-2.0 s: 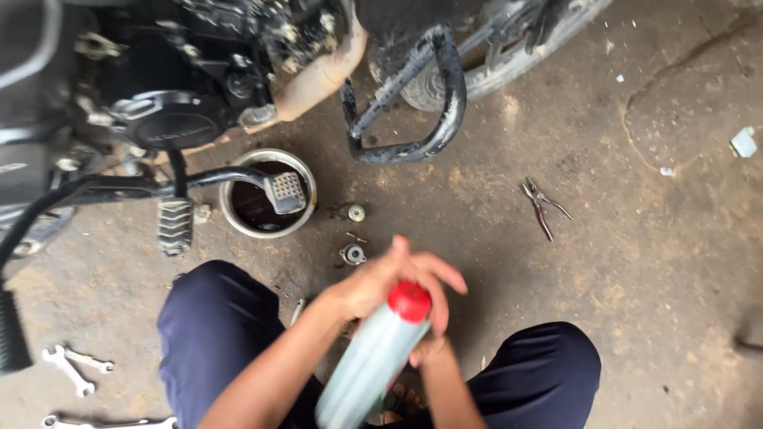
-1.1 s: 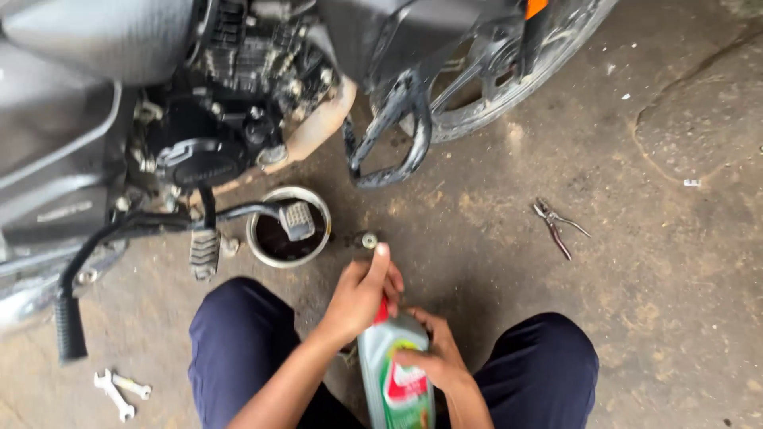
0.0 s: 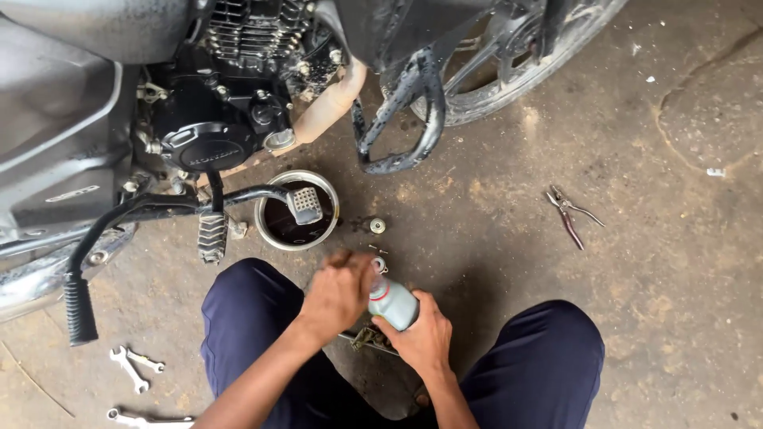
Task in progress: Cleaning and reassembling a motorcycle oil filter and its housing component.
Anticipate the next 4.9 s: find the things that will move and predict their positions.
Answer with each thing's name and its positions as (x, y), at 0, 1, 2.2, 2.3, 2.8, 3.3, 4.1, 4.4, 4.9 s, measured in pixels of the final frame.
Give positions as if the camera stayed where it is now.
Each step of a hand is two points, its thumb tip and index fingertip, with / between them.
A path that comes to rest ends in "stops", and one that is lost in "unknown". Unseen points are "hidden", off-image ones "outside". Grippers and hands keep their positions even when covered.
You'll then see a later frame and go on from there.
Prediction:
grey engine oil bottle with green label: (392, 304) (379, 269) (379, 269) (379, 269) (379, 269) (408, 271) (419, 265) (424, 264) (428, 263)
black oil dipstick: (265, 114) hidden (291, 116) (296, 108) (479, 231) (454, 268) (487, 254) (484, 252) (444, 254)
left hand: (371, 268)/(369, 259) (409, 284)/(414, 272) (375, 318)/(374, 304) (376, 318)/(376, 302) (416, 307)/(396, 279) (442, 278)/(417, 249) (443, 275)/(421, 249) stops
right hand: (376, 320)/(413, 292) (404, 302)/(398, 290) (255, 126)/(263, 108) (266, 115)/(271, 101) (486, 223)/(496, 222) (444, 263)/(455, 256) (476, 245)/(487, 241) (472, 240)/(483, 241) (428, 242)/(439, 239)

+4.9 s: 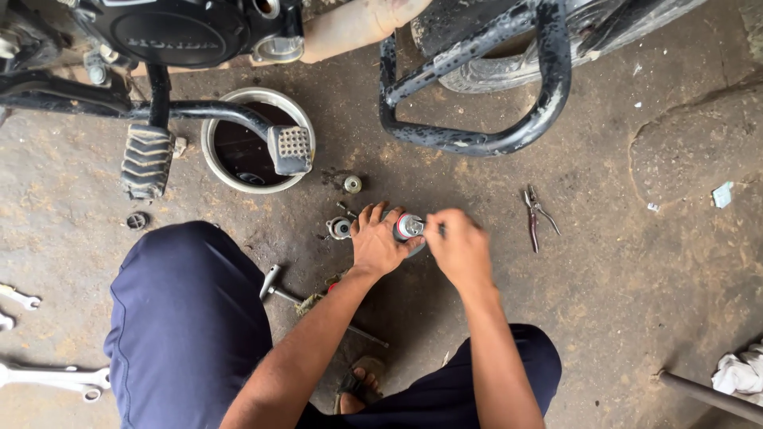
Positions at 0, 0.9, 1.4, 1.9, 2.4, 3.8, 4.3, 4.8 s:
grey engine oil bottle with green label: (408, 234) (413, 233) (396, 232) (396, 239) (426, 238) (462, 263) stops
orange pleated oil filter: (341, 228) (341, 228) (341, 228) (351, 241) (383, 249) (382, 244) (378, 247) (374, 241)
left hand: (419, 242)/(400, 211) (420, 247)/(398, 205) (336, 246)/(328, 222) (343, 249)/(340, 224) (363, 261)/(347, 227) (392, 259)/(393, 216) (395, 263)/(394, 217) (390, 256)/(390, 213)
right hand: (426, 216)/(439, 216) (359, 293)/(362, 282) (371, 280)/(395, 266) (382, 251)/(416, 232) (420, 256)/(441, 227) (455, 297)/(478, 236) stops

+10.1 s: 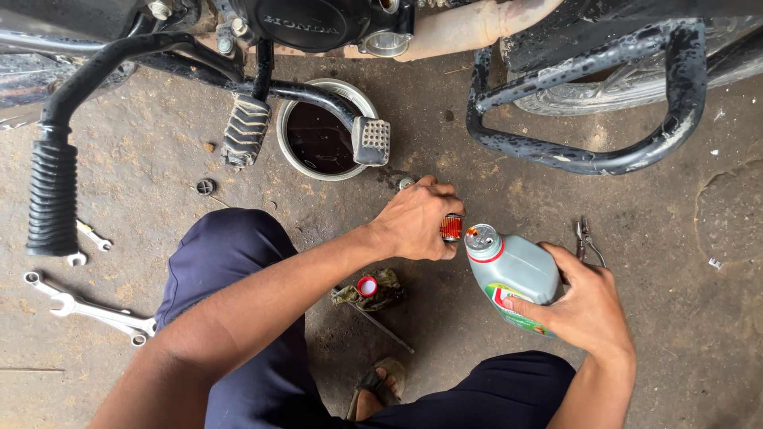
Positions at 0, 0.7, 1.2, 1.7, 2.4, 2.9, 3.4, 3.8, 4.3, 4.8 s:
left hand: (446, 251)/(455, 216) (455, 245)/(458, 208) (446, 247)/(466, 201) (450, 254)/(463, 204) (440, 247)/(461, 203) (438, 243)/(461, 203) (435, 240)/(459, 205) (439, 244)/(463, 204) (432, 239)/(460, 202) (433, 244)/(451, 208)

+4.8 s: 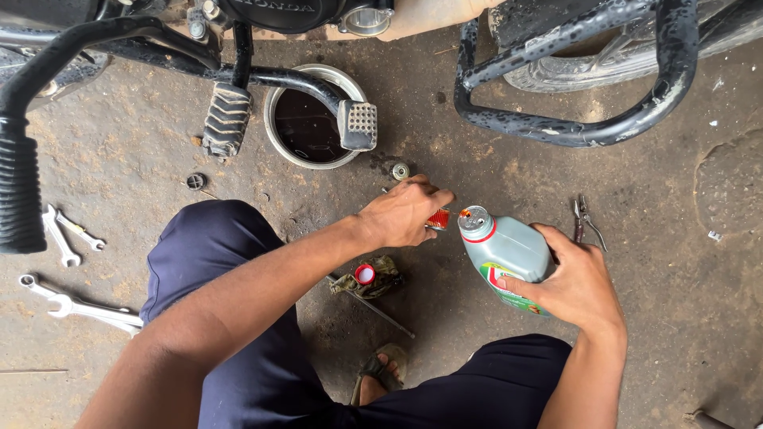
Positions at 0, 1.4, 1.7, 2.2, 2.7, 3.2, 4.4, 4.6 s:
grey engine oil bottle with green label: (505, 255) (500, 256) (500, 252) (498, 254) (493, 250) (495, 248) (480, 246) (487, 248)
orange pleated oil filter: (438, 219) (436, 218) (435, 218) (434, 217) (428, 214) (430, 213) (404, 212) (382, 217)
left hand: (429, 235)/(446, 198) (431, 235)/(452, 190) (428, 231)/(453, 191) (425, 229)/(453, 189) (417, 230)/(447, 185) (420, 228)/(448, 182) (396, 224)/(418, 191) (374, 224)/(392, 197)
right hand: (501, 287)/(526, 231) (498, 288)/(523, 233) (499, 286)/(523, 233) (495, 284)/(521, 230) (491, 280)/(515, 226) (488, 274)/(513, 223) (462, 266)/(489, 246) (478, 296)/(506, 262)

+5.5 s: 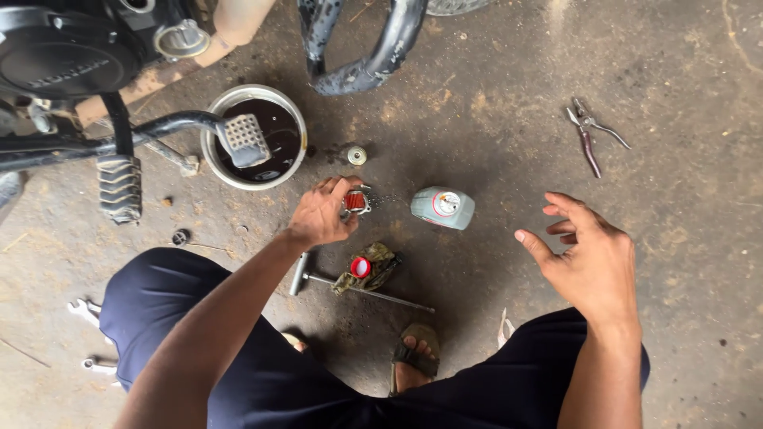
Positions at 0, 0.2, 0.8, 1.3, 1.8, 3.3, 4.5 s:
orange pleated oil filter: (355, 200) (352, 205) (360, 204) (364, 206) (363, 205) (383, 225) (382, 231)
left hand: (351, 215)/(356, 181) (350, 220)/(351, 185) (354, 222)/(361, 185) (362, 221)/(360, 192) (360, 221)/(358, 193) (381, 244)/(351, 205) (382, 255)/(351, 215)
right hand: (520, 234)/(551, 194) (508, 234)/(538, 192) (488, 247)/(507, 201) (481, 251)/(499, 202) (475, 259)/(490, 208) (398, 249)/(401, 204) (402, 241)/(409, 233)

